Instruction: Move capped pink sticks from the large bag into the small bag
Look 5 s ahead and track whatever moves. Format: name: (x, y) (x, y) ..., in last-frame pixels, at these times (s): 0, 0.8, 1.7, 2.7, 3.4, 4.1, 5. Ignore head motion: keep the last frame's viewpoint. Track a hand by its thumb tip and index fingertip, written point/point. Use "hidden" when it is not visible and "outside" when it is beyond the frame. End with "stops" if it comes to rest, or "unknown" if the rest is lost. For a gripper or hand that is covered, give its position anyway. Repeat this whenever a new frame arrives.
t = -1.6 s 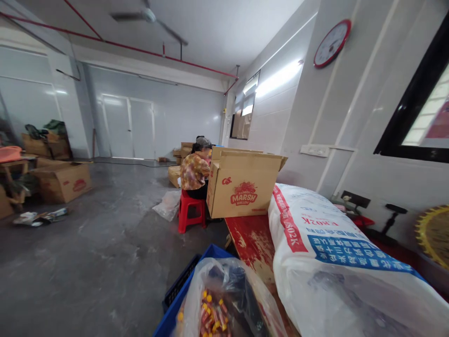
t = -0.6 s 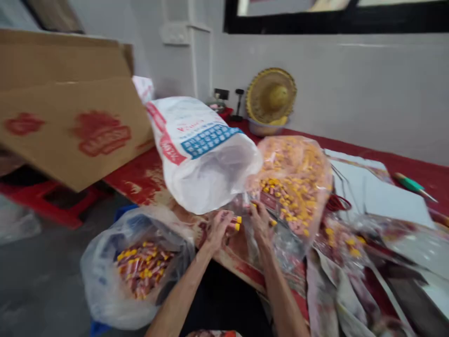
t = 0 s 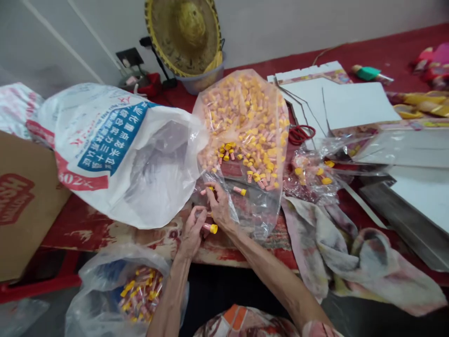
bunch of yellow-capped pink sticks: (210, 227) (214, 225) (199, 214) (198, 210) (197, 201) (200, 211) (203, 214)
left hand: (208, 209)/(206, 212) (211, 210)/(210, 210) (202, 201)/(197, 202) (201, 202)/(194, 203) (204, 202)/(200, 200) (204, 202)/(198, 203) (206, 208)/(201, 209)
right hand: (206, 188)/(203, 186) (206, 186)/(204, 186) (216, 183)/(211, 181) (215, 184)/(210, 182) stops

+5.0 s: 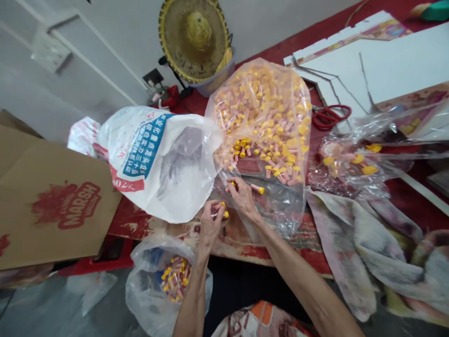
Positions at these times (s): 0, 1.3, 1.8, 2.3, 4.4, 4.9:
bunch of yellow-capped pink sticks: (221, 211) (218, 194) (218, 222) (146, 276) hidden hidden
left hand: (222, 205)/(219, 205) (220, 193)/(220, 186) (216, 208)/(214, 206) (147, 264)/(145, 262) (192, 186)/(193, 178) unknown

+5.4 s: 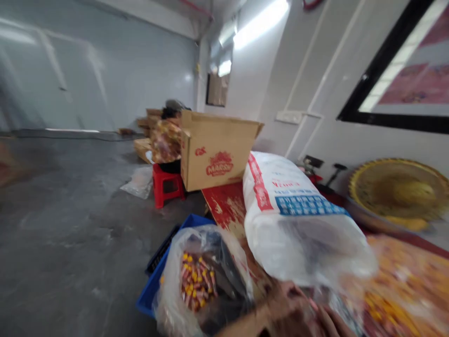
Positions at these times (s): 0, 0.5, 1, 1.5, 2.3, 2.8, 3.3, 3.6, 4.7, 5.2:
yellow-capped pink stick: hidden (312, 306) outside hidden hidden hidden hidden hidden hidden hidden
yellow-capped pink stick: hidden hidden hidden hidden hidden hidden (339, 310) (337, 312) (329, 310) (332, 312)
left hand: (307, 301)/(305, 298) (315, 299)/(306, 303) outside (333, 336)/outside (339, 326)/(350, 328) (322, 322)/(335, 329) (320, 321)/(339, 327) (318, 314)/(333, 311) (303, 263)/(309, 260) (297, 263)/(301, 267)
right hand: (312, 293)/(310, 299) (320, 297)/(308, 298) (349, 306)/(327, 298) (396, 336)/(363, 321) (378, 329)/(359, 320) (376, 300)/(371, 298) (347, 310)/(341, 306) (338, 313)/(331, 309) (331, 307)/(324, 313) (339, 310)/(329, 313)

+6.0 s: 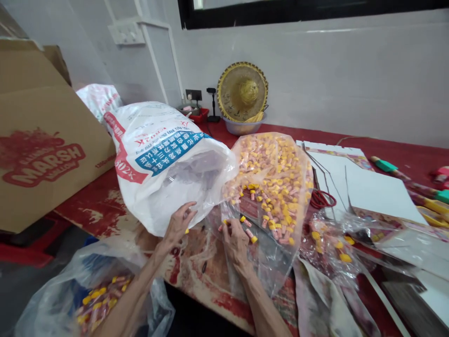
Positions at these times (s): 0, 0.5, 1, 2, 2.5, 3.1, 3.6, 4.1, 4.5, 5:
yellow-capped pink stick: (186, 230) (191, 261) (190, 262) (186, 264) (193, 256) (199, 250) (199, 248) (199, 251) (200, 254) (198, 249)
yellow-capped pink stick: (224, 225) (208, 229) hidden hidden hidden hidden hidden hidden hidden hidden
yellow-capped pink stick: hidden hidden (244, 218) (196, 232) (199, 232) (202, 232) hidden hidden hidden hidden
yellow-capped pink stick: hidden hidden hidden hidden hidden (218, 236) (220, 231) (213, 228) (206, 229) (198, 231)
left hand: (194, 211)/(196, 204) (206, 235)/(205, 230) (212, 233)/(211, 233) (199, 228)/(192, 227) (203, 231)/(201, 231) stops
right hand: (226, 221)/(223, 228) (214, 228)/(209, 233) (245, 221)/(241, 212) (217, 227)/(215, 234) (219, 228)/(218, 237) (218, 228)/(218, 237) (221, 225)/(219, 231) (218, 225)/(215, 232) (219, 229)/(216, 236) (218, 228)/(217, 235)

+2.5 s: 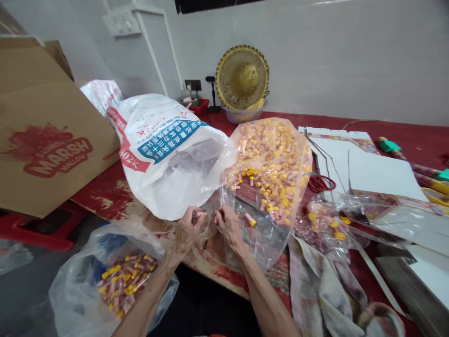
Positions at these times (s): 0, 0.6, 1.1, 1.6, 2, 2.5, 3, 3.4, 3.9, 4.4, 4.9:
yellow-capped pink stick: hidden (217, 218) (218, 213) (211, 211) (205, 212) (198, 213) hidden hidden hidden hidden hidden
right hand: (217, 212)/(217, 219) (217, 211)/(217, 219) (219, 208)/(217, 214) (216, 208)/(213, 214) (217, 211)/(215, 218) (216, 211)/(216, 218) (214, 213)/(218, 216) (215, 212)/(221, 213) (215, 213)/(221, 214) (219, 209)/(223, 211) (218, 207)/(216, 215)

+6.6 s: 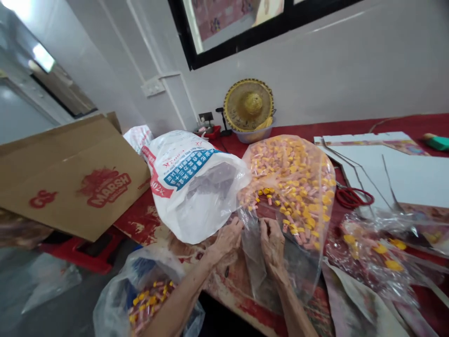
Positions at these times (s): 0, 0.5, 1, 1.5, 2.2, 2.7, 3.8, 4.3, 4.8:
yellow-capped pink stick: hidden hidden (259, 214) (234, 229) (235, 226) (234, 225) (236, 224) hidden hidden
left hand: (235, 236)/(243, 231) (232, 242)/(240, 231) (237, 243)/(243, 244) (228, 245)/(234, 246) (175, 259)/(177, 262) (203, 198)/(204, 197) (232, 222)/(229, 224) (238, 229)/(242, 230) (228, 244)/(232, 242)
right hand: (264, 221)/(259, 221) (251, 214)/(246, 203) (257, 214)/(255, 211) (233, 227)/(234, 231) (235, 225)/(233, 227) (236, 225)/(232, 227) (237, 220)/(235, 226) (257, 218)/(251, 219) (266, 198)/(263, 196)

